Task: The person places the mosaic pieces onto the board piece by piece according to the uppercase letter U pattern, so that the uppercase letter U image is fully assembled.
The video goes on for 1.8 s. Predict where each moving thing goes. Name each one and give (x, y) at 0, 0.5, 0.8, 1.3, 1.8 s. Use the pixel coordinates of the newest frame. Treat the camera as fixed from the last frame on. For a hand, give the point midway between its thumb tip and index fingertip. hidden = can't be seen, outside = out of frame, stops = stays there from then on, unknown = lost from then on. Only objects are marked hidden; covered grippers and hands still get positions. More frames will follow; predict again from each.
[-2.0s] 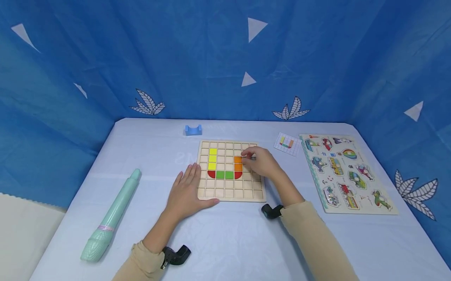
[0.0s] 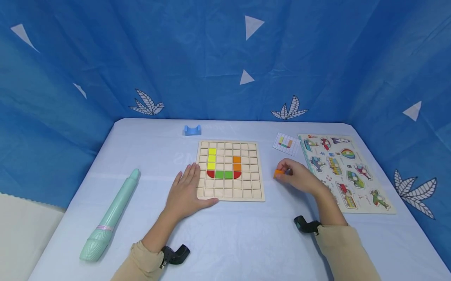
orange square mosaic tile: (279, 173) (260, 157) (248, 152) (238, 151) (237, 151)
right hand: (277, 175) (258, 158) (245, 153) (235, 150) (234, 151)

